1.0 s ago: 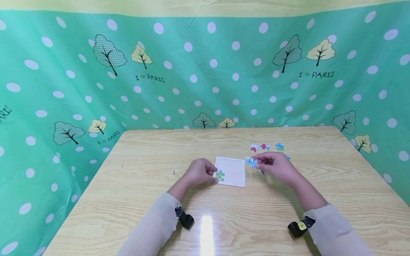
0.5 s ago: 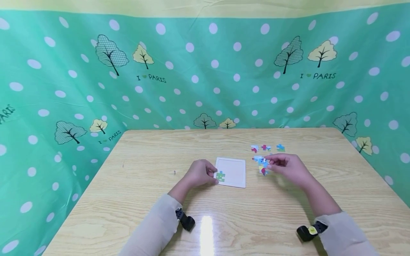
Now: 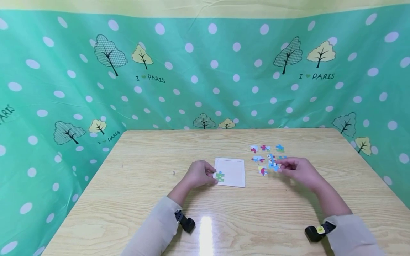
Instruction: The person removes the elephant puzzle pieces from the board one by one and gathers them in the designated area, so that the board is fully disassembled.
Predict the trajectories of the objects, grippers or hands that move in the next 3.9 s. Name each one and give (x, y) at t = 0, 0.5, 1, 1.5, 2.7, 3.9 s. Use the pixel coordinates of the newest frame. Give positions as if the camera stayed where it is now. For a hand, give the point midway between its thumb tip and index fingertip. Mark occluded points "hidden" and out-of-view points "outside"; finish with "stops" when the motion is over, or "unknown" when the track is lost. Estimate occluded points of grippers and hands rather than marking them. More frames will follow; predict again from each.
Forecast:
left hand: (214, 179) (214, 179) (214, 179) (214, 179) (215, 170) (213, 170)
right hand: (276, 167) (279, 171) (278, 171) (267, 167) (224, 177) (219, 176)

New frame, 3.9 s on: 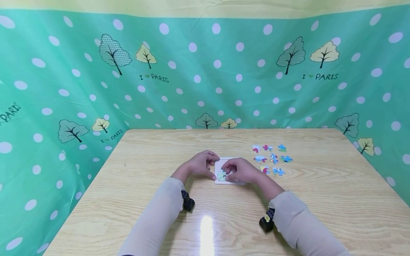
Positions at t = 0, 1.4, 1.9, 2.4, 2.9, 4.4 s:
green puzzle piece: (222, 176) (231, 171) (234, 172) (242, 172) (253, 170) (290, 169)
right hand: (222, 175) (231, 167) (235, 169) (242, 170) (254, 168) (292, 165)

